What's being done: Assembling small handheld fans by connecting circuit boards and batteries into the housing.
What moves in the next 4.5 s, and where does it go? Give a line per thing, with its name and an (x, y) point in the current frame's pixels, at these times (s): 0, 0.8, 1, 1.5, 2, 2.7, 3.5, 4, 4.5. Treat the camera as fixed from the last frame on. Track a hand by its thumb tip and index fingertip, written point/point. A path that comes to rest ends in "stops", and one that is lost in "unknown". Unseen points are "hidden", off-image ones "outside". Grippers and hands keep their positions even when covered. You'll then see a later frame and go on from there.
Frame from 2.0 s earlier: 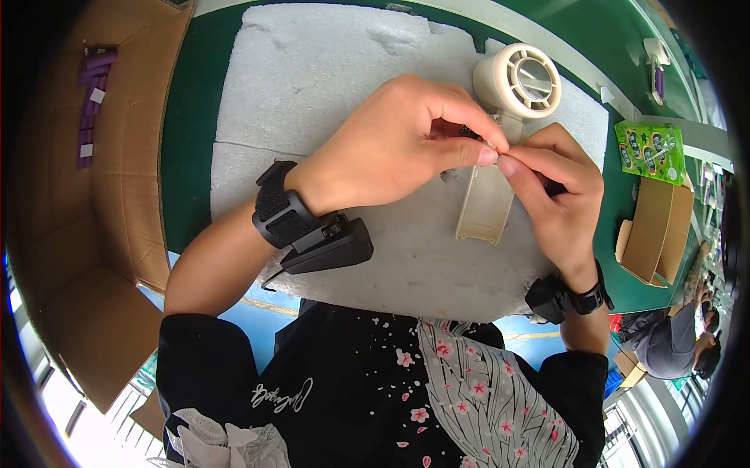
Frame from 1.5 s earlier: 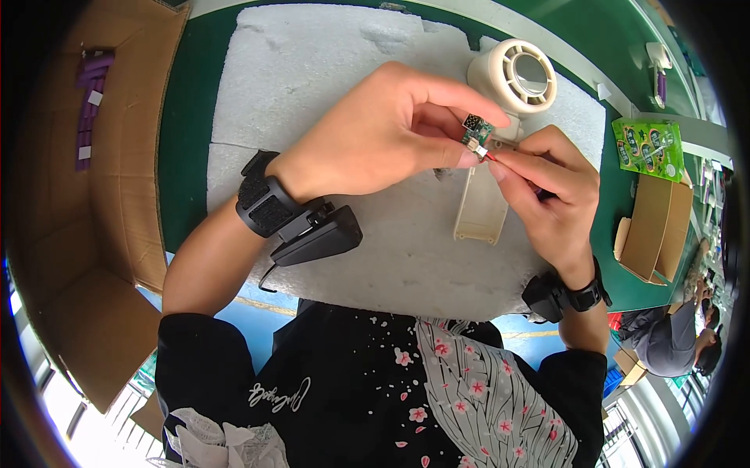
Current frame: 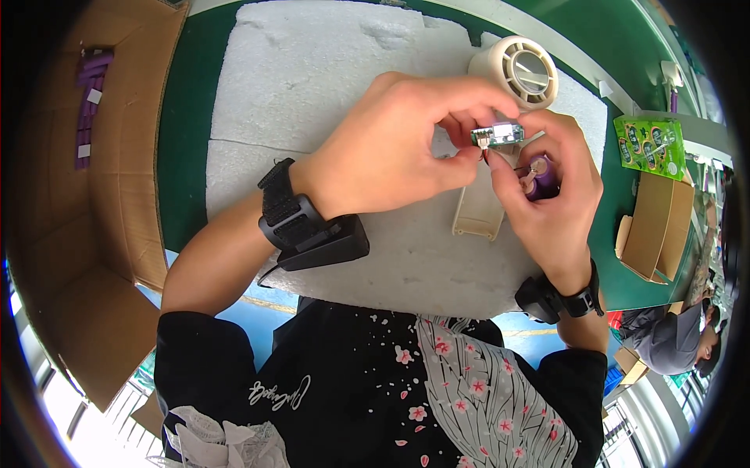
cream handheld fan housing: (502, 126) (502, 126) (502, 126) (502, 126) (502, 126) (500, 129) (499, 132) (502, 131) (476, 98)
small green circuit board: (497, 136) (508, 128) (509, 129) (513, 134) (512, 128) (507, 143) (507, 139) (501, 146) (478, 104)
purple battery pack: (540, 177) (545, 163) (544, 164) (546, 163) (547, 159) (555, 174) (543, 173) (548, 171) (542, 162)
left hand: (469, 150)/(516, 119) (468, 137)/(504, 113) (467, 139)/(504, 113) (468, 137)/(503, 120) (471, 139)/(502, 120) (474, 150)/(503, 123) (476, 140)/(502, 117) (472, 139)/(516, 139) (460, 115)/(495, 99)
right hand: (497, 154)/(518, 121) (501, 145)/(520, 108) (501, 146)/(519, 108) (502, 145)/(517, 110) (503, 142)/(515, 109) (513, 155)/(516, 132) (512, 153)/(518, 124) (504, 167)/(524, 130) (533, 179)/(528, 126)

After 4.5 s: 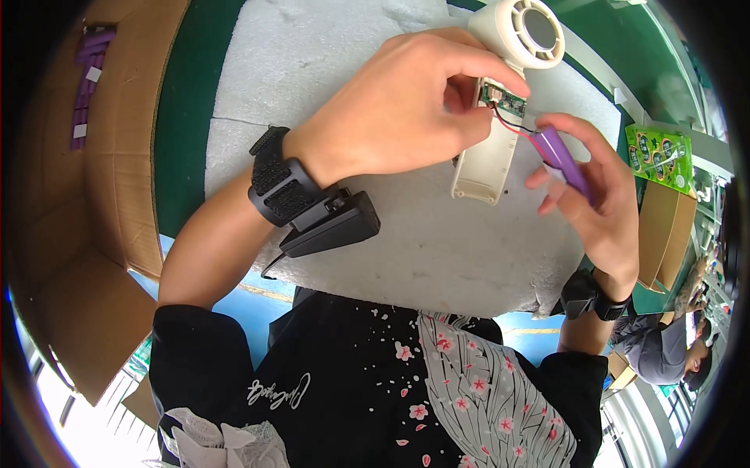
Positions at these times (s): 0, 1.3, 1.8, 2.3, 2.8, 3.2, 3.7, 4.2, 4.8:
small green circuit board: (502, 99) (500, 107) (503, 106) (503, 107) (495, 105) (496, 102) (500, 109) (500, 116) (496, 113)
purple battery pack: (562, 164) (531, 152) (533, 149) (536, 151) (540, 148) (535, 175) (550, 199) (557, 201) (565, 184)
white adhesive backing paper: (554, 173) (557, 146) (561, 143) (551, 145) (618, 54) (632, 43) stops
left hand: (482, 109)/(519, 96) (478, 118)/(515, 101) (479, 117)/(518, 104) (481, 114)/(516, 102) (485, 121)/(514, 104) (478, 114)/(511, 99) (484, 127)/(515, 102) (496, 129)/(517, 103) (500, 124)/(523, 108)
right hand: (549, 180)/(548, 126) (550, 167)/(558, 156) (545, 165)/(554, 164) (558, 156)/(561, 155) (607, 116)/(625, 86) (526, 194)/(524, 135) (566, 247)/(530, 120) (565, 244)/(528, 124) (563, 267)/(548, 124)

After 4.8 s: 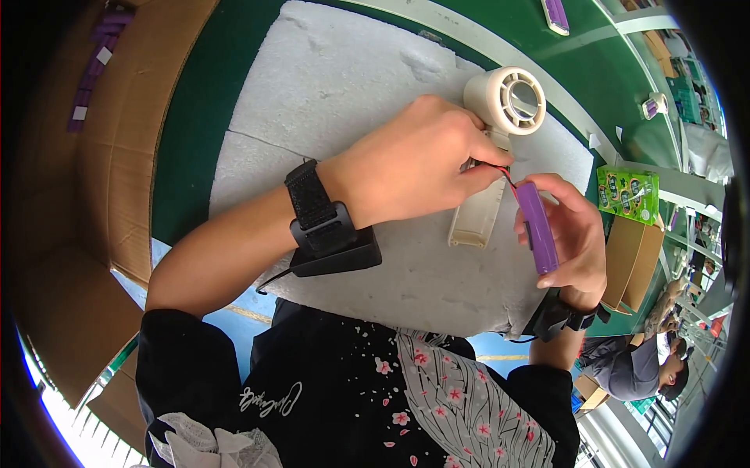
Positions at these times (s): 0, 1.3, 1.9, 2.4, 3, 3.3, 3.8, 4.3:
cream handheld fan housing: (493, 152) (497, 158) (497, 161) (494, 159) (494, 157) (489, 158) (573, 19) (573, 19)
small green circuit board: (484, 164) hidden (493, 180) (486, 175) (491, 170) (480, 172) (574, 17) (574, 17)
purple battery pack: (537, 227) (484, 217) (483, 214) (479, 212) (477, 210) (470, 212) (570, 36) (570, 36)
left hand: (486, 173)/(507, 161) (466, 164)/(509, 163) (467, 201)/(506, 165) (467, 209)/(502, 166) (464, 202)/(502, 162) (466, 203)/(504, 165) (470, 121)/(485, 79) (441, 110)/(454, 95)
right hand: (532, 295)/(527, 174) (484, 260)/(491, 207) (482, 255)/(498, 225) (469, 248)/(492, 187) (464, 248)/(487, 183) (463, 249)/(483, 189) (584, 162)/(606, 135) (669, 218)/(688, 230)

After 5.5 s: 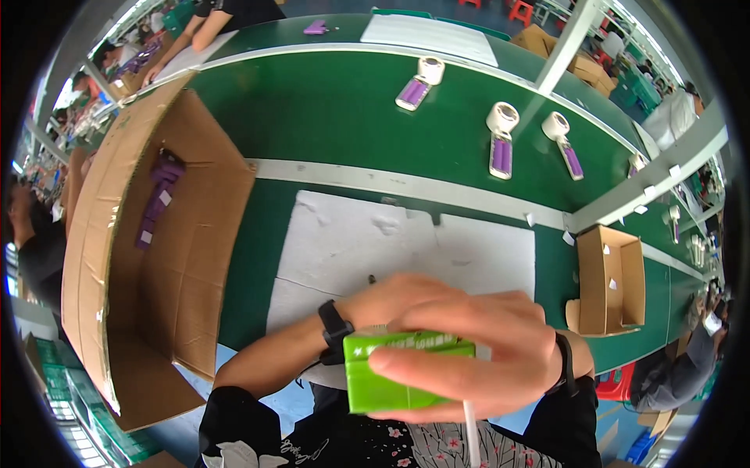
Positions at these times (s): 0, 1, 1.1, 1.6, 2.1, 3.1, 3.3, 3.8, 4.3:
green drink carton: (408, 372) (382, 330) (383, 330) (391, 336) (388, 324) (387, 330) (381, 320) (389, 329) (386, 332)
left hand: (445, 318)/(464, 294) (424, 309)/(425, 291) (425, 309)/(432, 290) (428, 313)/(441, 292) (426, 318)/(437, 296) stops
right hand: (385, 401)/(384, 355) (408, 417)/(351, 357) (419, 430)/(343, 354) (402, 406)/(344, 347) (421, 402)/(346, 338) (389, 392)/(335, 338) (406, 398)/(334, 328) (400, 402)/(349, 345) (383, 355)/(353, 325)

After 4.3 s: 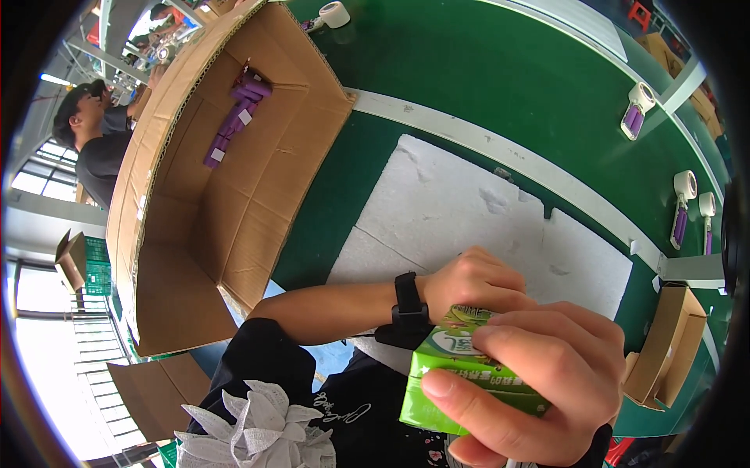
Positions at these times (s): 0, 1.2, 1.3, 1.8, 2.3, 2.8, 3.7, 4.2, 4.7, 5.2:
green drink carton: (471, 372) (467, 367) (464, 371) (465, 370) (454, 385) (456, 383) (461, 388) (459, 385) stops
right hand: (459, 420)/(439, 369) (443, 461)/(439, 373) outside/(425, 405) outside/(434, 403) outside/(415, 400) outside/(409, 416) outside/(410, 434) outside/(411, 424) outside/(414, 421) outside/(413, 421)

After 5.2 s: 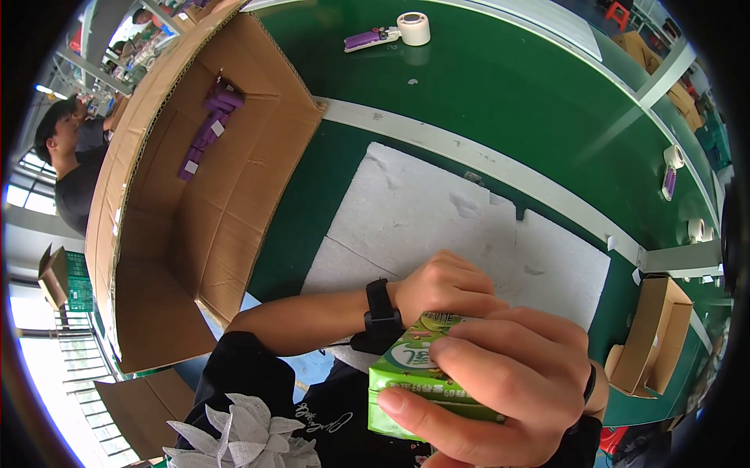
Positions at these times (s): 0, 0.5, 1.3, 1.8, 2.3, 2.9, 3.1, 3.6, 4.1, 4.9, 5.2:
right hand: outside/(387, 419) outside/(383, 420) outside/(385, 417) outside/(381, 419) outside/(380, 420) outside/(384, 417) outside/(391, 412) (414, 437)/(361, 440) (438, 424)/(402, 439) (442, 414)/(457, 417) (425, 427)/(413, 429)

